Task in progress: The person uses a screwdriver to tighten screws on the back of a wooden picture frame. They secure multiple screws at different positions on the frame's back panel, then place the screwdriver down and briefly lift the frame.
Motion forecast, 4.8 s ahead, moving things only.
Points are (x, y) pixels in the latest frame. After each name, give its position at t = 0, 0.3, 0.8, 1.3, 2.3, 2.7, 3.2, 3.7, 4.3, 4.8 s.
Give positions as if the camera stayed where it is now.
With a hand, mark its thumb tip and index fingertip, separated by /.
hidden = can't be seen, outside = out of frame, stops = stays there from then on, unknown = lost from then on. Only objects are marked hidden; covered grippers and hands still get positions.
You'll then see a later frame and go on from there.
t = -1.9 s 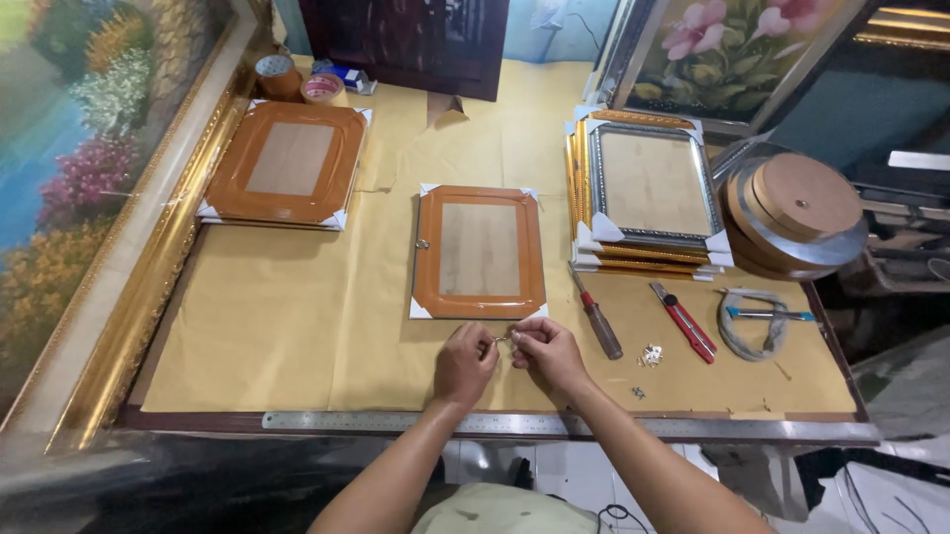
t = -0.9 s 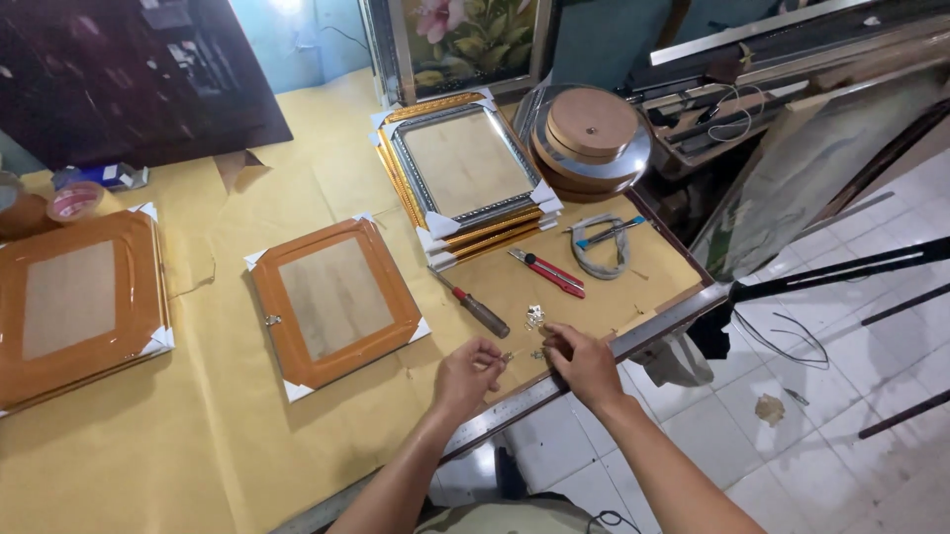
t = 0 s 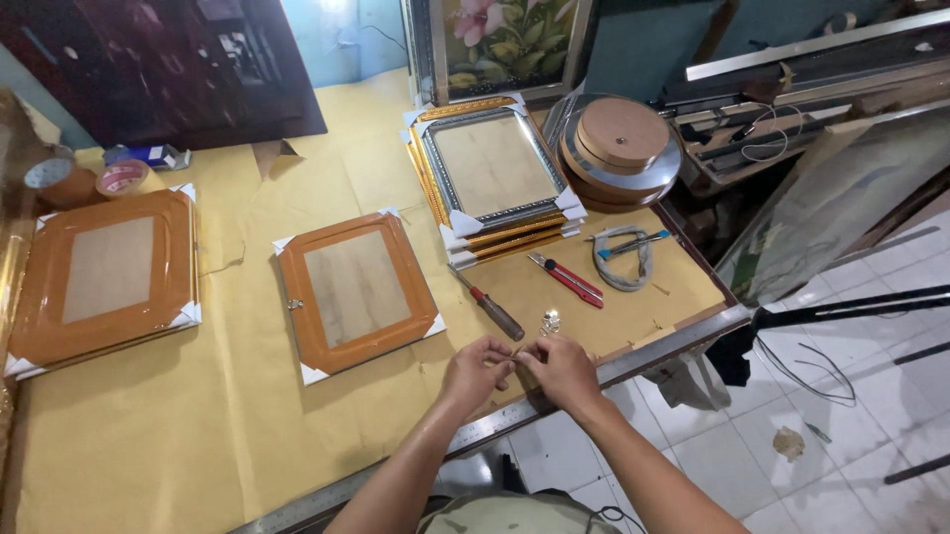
orange-brown wooden picture frame: (358, 294) (358, 294) (358, 294) (358, 294) (346, 299) (330, 311) (334, 323) stops
screwdriver with red and dark handle: (491, 309) (491, 309) (491, 309) (491, 309) (491, 309) (491, 309) (480, 306) (468, 303) (367, 326) (353, 342)
left hand: (508, 371)/(509, 355) (510, 369)/(506, 350) (510, 370)/(506, 349) (450, 367)/(446, 356) (316, 328)/(300, 305) (348, 381)/(317, 353) (379, 408)/(346, 371) (372, 409)/(342, 374) (367, 411)/(344, 383) (364, 413)/(342, 382)
right hand: (519, 354)/(524, 354) (559, 316)/(563, 321) (568, 311)/(568, 314) (471, 310)/(469, 312) (379, 354)/(380, 343) (400, 312)/(405, 299) (413, 308)/(415, 291) (476, 328)/(482, 314) (367, 328)/(364, 306) (349, 343)/(344, 325)

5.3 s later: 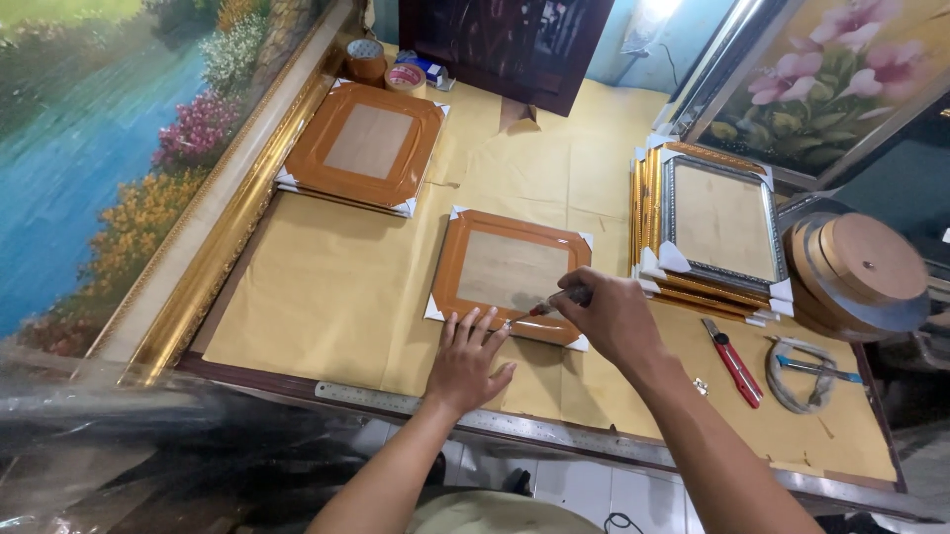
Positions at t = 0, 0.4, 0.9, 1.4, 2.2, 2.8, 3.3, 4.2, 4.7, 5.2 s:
screwdriver with red and dark handle: (548, 306) (536, 304) (526, 303) (536, 296) (533, 298) stops
left hand: (513, 365)/(508, 330) (510, 367)/(507, 333) (510, 367)/(506, 334) (498, 344)/(502, 335) (498, 332)/(496, 330) stops
right hand: (559, 300)/(560, 286) (538, 272)/(568, 291) (529, 300)/(532, 292) (553, 310)/(526, 238) (540, 280)/(552, 281) (518, 269)/(557, 282) (539, 291)/(544, 289) (529, 287)/(543, 289) (539, 300)/(522, 304) (521, 267)/(564, 278)

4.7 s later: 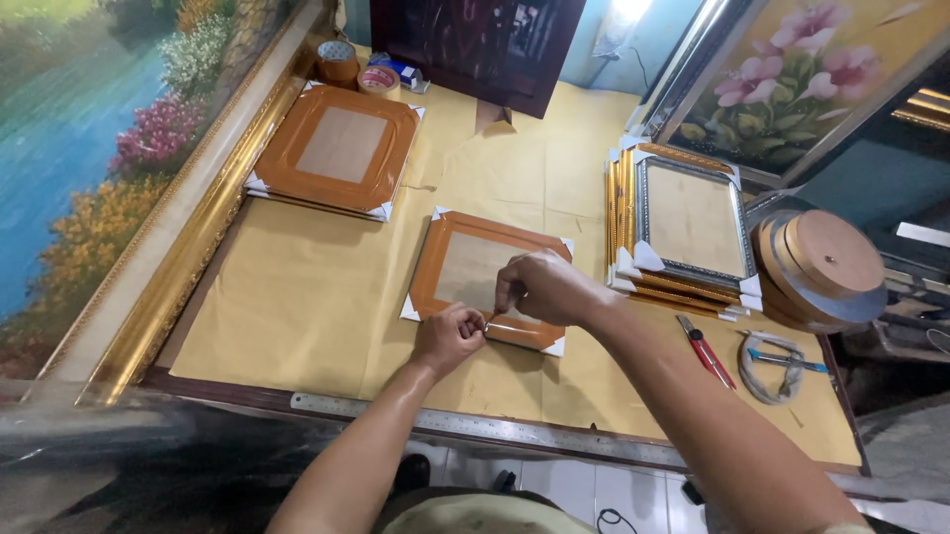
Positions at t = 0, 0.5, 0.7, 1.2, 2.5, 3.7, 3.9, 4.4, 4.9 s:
right hand: (520, 305)/(503, 310) (500, 273)/(544, 281) (528, 285)/(530, 290) (525, 299)/(491, 298) (479, 329)/(504, 219) (481, 300)/(508, 223) (509, 269)/(535, 265) (518, 299)/(518, 287) (490, 317)/(518, 228)

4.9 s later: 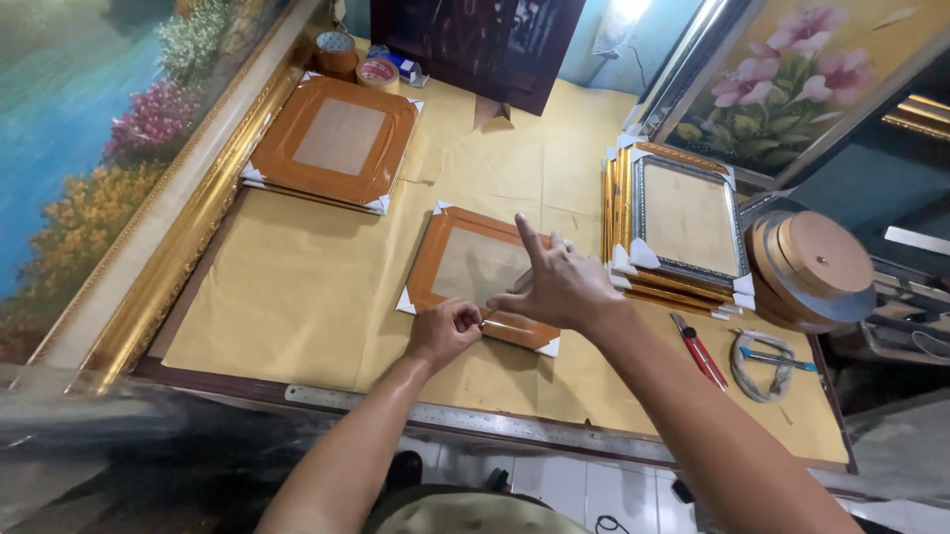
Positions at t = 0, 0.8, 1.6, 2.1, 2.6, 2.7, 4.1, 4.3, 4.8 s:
screwdriver with red and dark handle: (517, 289) (506, 299) (503, 299) (503, 292) (503, 299) (501, 301) (495, 300) (500, 295) (506, 295)
left hand: (478, 330)/(477, 324) (478, 331)/(477, 325) (476, 332)/(477, 327) (476, 330)/(476, 325) (477, 332)/(479, 327) (476, 332)/(477, 327) (452, 352)/(464, 326) (460, 358)/(476, 326) (459, 360)/(476, 320)
right hand: (487, 307)/(516, 220) (525, 295)/(492, 292) (509, 278)/(516, 282) (496, 324)/(491, 220) (489, 271)/(510, 272) (509, 285)/(513, 284) (496, 298)/(499, 289) (506, 331)/(479, 227) (498, 251)/(537, 281)

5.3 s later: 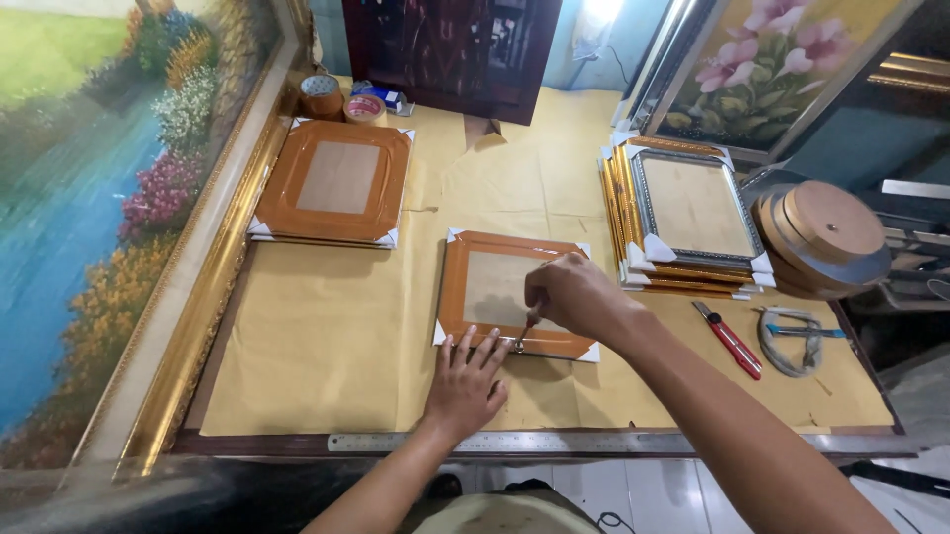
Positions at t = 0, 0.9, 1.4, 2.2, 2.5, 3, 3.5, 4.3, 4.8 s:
screwdriver with red and dark handle: (533, 317) (544, 320) (550, 320) (542, 326) (551, 323) (546, 325) (541, 321) (541, 329) (548, 322)
right hand: (537, 307)/(533, 308) (558, 305)/(555, 311) (550, 364)/(514, 259) (541, 324)/(543, 317) (565, 352)/(518, 265) (545, 304)/(563, 310) (541, 320)/(535, 325) (559, 320)/(559, 326) (553, 370)/(513, 265)

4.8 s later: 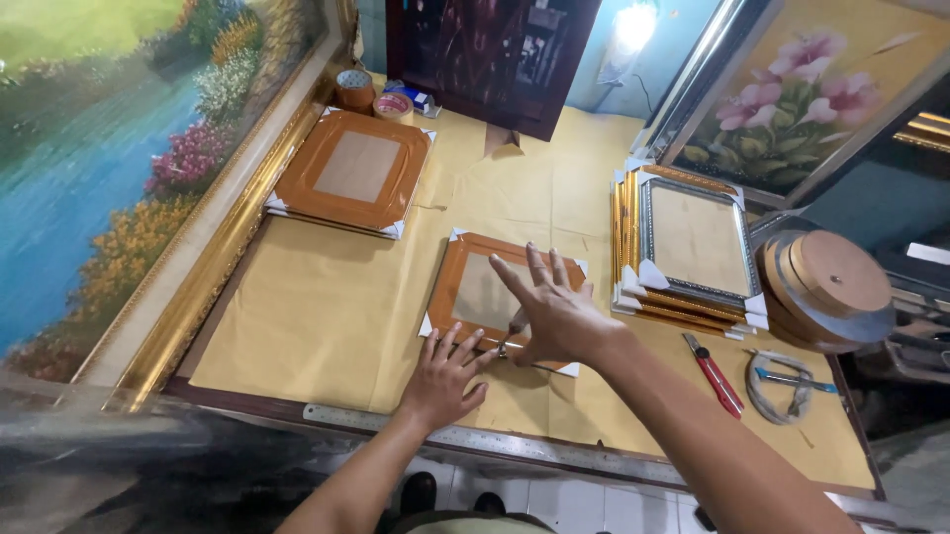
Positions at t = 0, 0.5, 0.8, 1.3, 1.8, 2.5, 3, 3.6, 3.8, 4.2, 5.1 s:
right hand: (515, 368)/(493, 263) (523, 317)/(527, 317) (540, 323)/(530, 331) (488, 332)/(521, 245) (533, 318)/(538, 320) (510, 369)/(500, 257) (522, 315)/(535, 321) (527, 353)/(489, 270) (490, 342)/(505, 245) (517, 314)/(534, 318) (511, 304)/(551, 310)

